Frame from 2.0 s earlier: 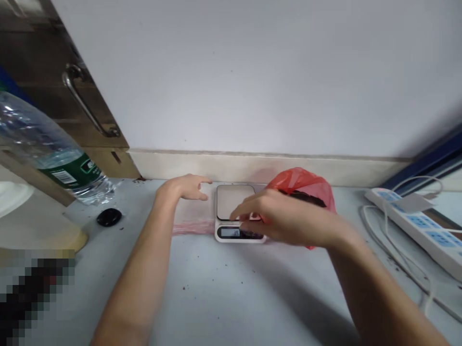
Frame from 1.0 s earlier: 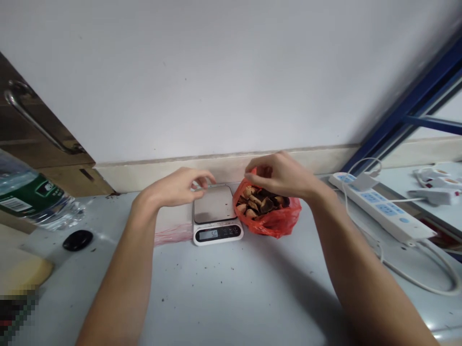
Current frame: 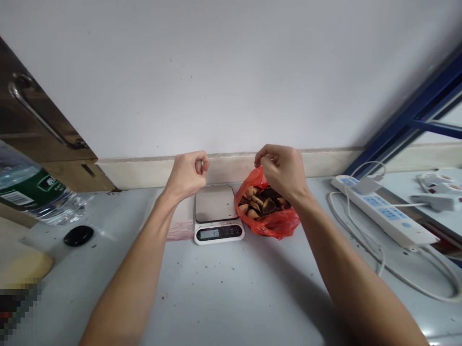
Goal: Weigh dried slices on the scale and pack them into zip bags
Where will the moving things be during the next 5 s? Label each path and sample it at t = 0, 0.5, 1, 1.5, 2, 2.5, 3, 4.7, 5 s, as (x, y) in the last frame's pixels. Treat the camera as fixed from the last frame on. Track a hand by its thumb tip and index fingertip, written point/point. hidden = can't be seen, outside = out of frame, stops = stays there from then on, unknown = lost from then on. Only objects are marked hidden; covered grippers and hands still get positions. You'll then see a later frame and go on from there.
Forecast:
small bunch of dried slices: hidden hidden hidden hidden hidden hidden hidden (263, 183) (249, 181)
left hand: (200, 179)/(204, 175) (225, 181)/(216, 194) (208, 171)/(204, 189) (221, 178)/(223, 184) (219, 232)/(229, 186) (211, 207)/(215, 179) (211, 225)/(220, 185) (210, 212)/(216, 182) (208, 208)/(212, 181)
right hand: (264, 163)/(254, 168) (267, 166)/(247, 157) (255, 171)/(245, 171) (259, 182)/(250, 183) (267, 170)/(256, 173) (268, 172)/(260, 174) (262, 205)/(253, 196) (265, 190)/(257, 188) (248, 188)/(242, 184)

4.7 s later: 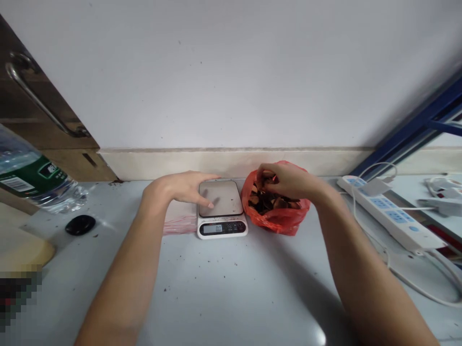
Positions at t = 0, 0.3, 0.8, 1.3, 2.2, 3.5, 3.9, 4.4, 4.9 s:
clear zip bag with red seal: hidden hidden hidden hidden hidden (170, 209) (168, 209) (171, 196) (201, 185)
small bunch of dried slices: (269, 180) (256, 176) (222, 194) (216, 194) stops
left hand: (214, 207)/(220, 177) (212, 203)/(216, 175) (202, 199)/(204, 173) (197, 198)/(199, 172) (196, 196)/(195, 172) (181, 218)/(189, 191) (171, 204)/(177, 206) (189, 183)/(193, 166) (199, 175)/(193, 160)
right hand: (271, 187)/(263, 184) (255, 184)/(249, 180) (228, 192)/(216, 194) (257, 183)/(248, 185) (260, 204)/(257, 206) (227, 187)/(227, 189) (235, 176)/(235, 183) (221, 181)/(211, 172) (209, 181)/(217, 192)

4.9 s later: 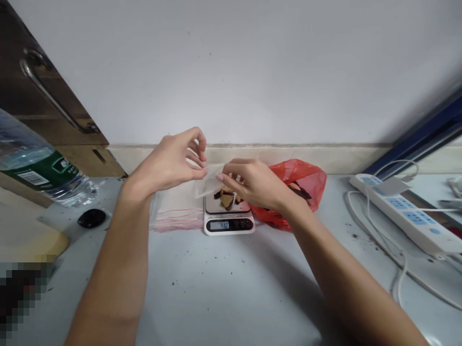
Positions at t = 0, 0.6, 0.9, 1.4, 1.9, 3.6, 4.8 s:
clear zip bag with red seal: (209, 181) (220, 174) (219, 173) (197, 185) (208, 188) hidden (231, 176)
small bunch of dried slices: (224, 193) (224, 193) (224, 193) (224, 191) (219, 183) (209, 184) (236, 182)
tan dried slice: (227, 200) (227, 200) (227, 200) (226, 198) (219, 185) (208, 185) (233, 187)
left hand: (207, 170)/(202, 155) (239, 178)/(234, 135) (231, 195)/(233, 142) (200, 205)/(204, 180) (213, 213)/(211, 187) unknown
right hand: (217, 176)/(225, 188) (227, 173)/(224, 174) (217, 166)/(231, 171) (228, 203)/(224, 201) (221, 190)/(224, 182) (220, 188)/(218, 186) (228, 158)/(252, 159)

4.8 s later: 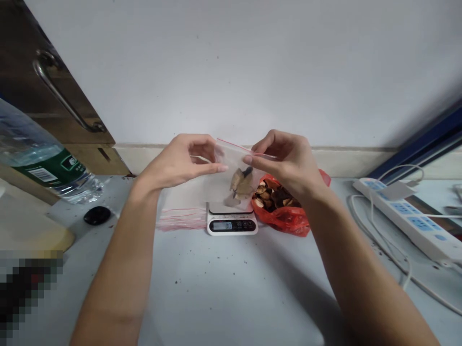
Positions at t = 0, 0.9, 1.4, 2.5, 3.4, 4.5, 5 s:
clear zip bag with red seal: (237, 177) (234, 188) (237, 187) (238, 186) (238, 184) (233, 186) (231, 186)
small bunch of dried slices: (241, 183) (235, 198) (238, 199) (238, 197) (238, 195) (234, 195) (230, 196)
tan dried slice: (240, 187) (233, 202) (236, 203) (236, 201) (236, 199) (232, 199) (228, 200)
left hand: (234, 167)/(219, 163) (238, 161)/(232, 166) (243, 160)/(241, 165) (239, 161)/(235, 170) (239, 156)/(236, 164) (229, 163)/(220, 172) (226, 163)/(217, 172)
right hand: (235, 159)/(258, 161) (230, 169)/(241, 174) (231, 169)/(242, 176) (241, 166)/(245, 175) (242, 167)/(251, 174) (247, 169)/(249, 177) (245, 169)/(249, 176)

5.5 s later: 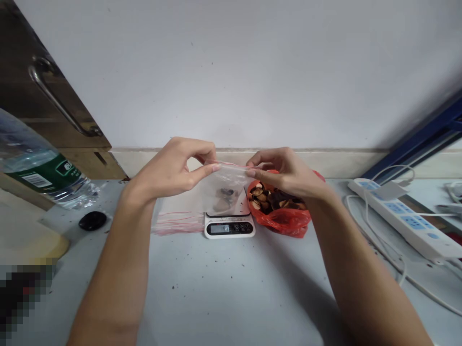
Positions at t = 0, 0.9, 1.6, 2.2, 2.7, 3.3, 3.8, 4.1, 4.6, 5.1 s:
clear zip bag with red seal: (226, 188) (181, 168) (347, 150) (331, 215) stops
small bunch of dried slices: (224, 198) (182, 177) (313, 154) (328, 210) stops
tan dried slice: (222, 202) (181, 183) (313, 156) (330, 209) hidden hidden hidden hidden hidden hidden
handful of dark dried slices: hidden hidden hidden hidden hidden (279, 195) (294, 183) (293, 175) (222, 187) (218, 194)
left hand: (219, 166)/(210, 174) (159, 139)/(150, 147) (283, 155)/(283, 154) (272, 191)/(273, 196) (265, 187)/(266, 193) (263, 187)/(264, 193) (257, 184)/(260, 189) (245, 179)/(245, 180) (200, 190)/(203, 176) (200, 188)/(203, 174)
right hand: (238, 176)/(247, 178) (278, 163)/(286, 167) (342, 152)/(319, 148) (331, 182)/(315, 176) unknown

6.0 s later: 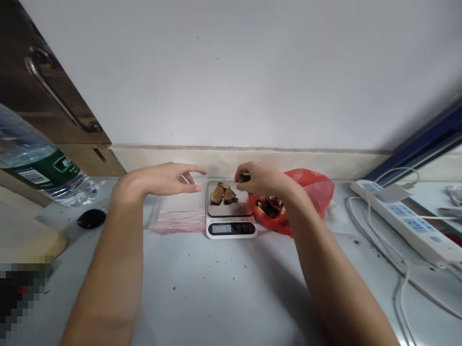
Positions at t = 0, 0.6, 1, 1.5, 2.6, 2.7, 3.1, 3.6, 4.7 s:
clear zip bag with red seal: (179, 207) (179, 207) (179, 207) (178, 207) (183, 195) (183, 195) (184, 196) (183, 197) (180, 200)
dark dried slice: (245, 177) (235, 193) (239, 195) (239, 195) (240, 183) (239, 178) (241, 175) (236, 192) (236, 194)
left hand: (202, 189)/(204, 174) (203, 190)/(205, 176) (188, 212)/(192, 198) (182, 205)/(186, 206) (192, 180)/(197, 179) (192, 181)/(196, 180) (192, 183)/(197, 181) stops
right hand: (241, 188)/(234, 187) (224, 189)/(217, 188) (235, 177)/(232, 176) (288, 205)/(278, 205) (253, 186)/(239, 181) (255, 182)/(242, 177) (255, 180)/(242, 173) (242, 187)/(228, 187) (244, 205)/(226, 198)

